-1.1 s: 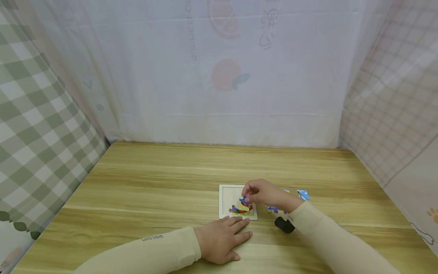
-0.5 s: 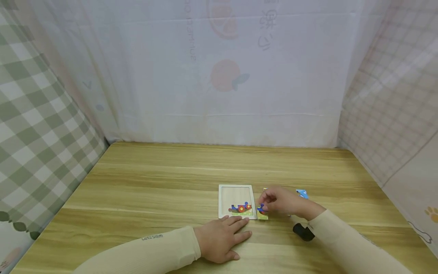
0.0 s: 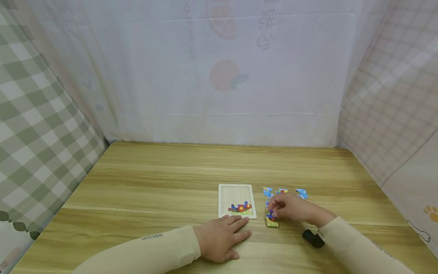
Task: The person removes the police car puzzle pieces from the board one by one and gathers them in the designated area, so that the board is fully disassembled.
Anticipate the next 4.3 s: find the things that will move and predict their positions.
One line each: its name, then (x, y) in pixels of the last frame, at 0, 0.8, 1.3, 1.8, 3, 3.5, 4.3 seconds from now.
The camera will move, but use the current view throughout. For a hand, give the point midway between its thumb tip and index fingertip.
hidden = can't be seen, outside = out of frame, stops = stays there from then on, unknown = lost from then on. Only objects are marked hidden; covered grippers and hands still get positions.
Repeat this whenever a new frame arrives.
right hand: (275, 216) (279, 221) (279, 221) (279, 221) (278, 221) (265, 209) (241, 210)

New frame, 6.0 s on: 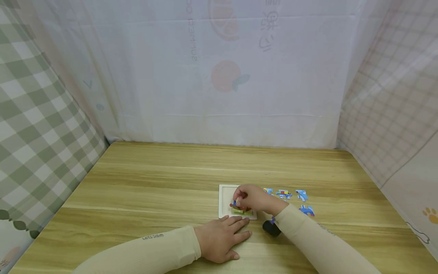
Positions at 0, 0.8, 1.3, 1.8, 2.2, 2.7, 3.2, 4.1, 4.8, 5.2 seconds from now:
puzzle piece with red headlight: (237, 209) (267, 208) (284, 217) (292, 225) stops
right hand: (241, 204) (269, 204) (287, 215) (294, 223) (294, 225) (293, 226) (292, 226) (280, 211) (256, 205) (253, 207)

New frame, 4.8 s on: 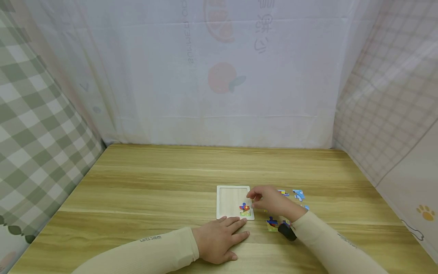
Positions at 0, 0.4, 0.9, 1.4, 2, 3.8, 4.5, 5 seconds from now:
red, blue and yellow corner puzzle piece: (245, 209) (245, 209) (244, 210) (244, 210) (249, 206) (310, 223) (311, 227) hidden
right hand: (253, 205) (250, 208) (250, 210) (250, 209) (254, 204) (314, 221) (314, 223) unknown

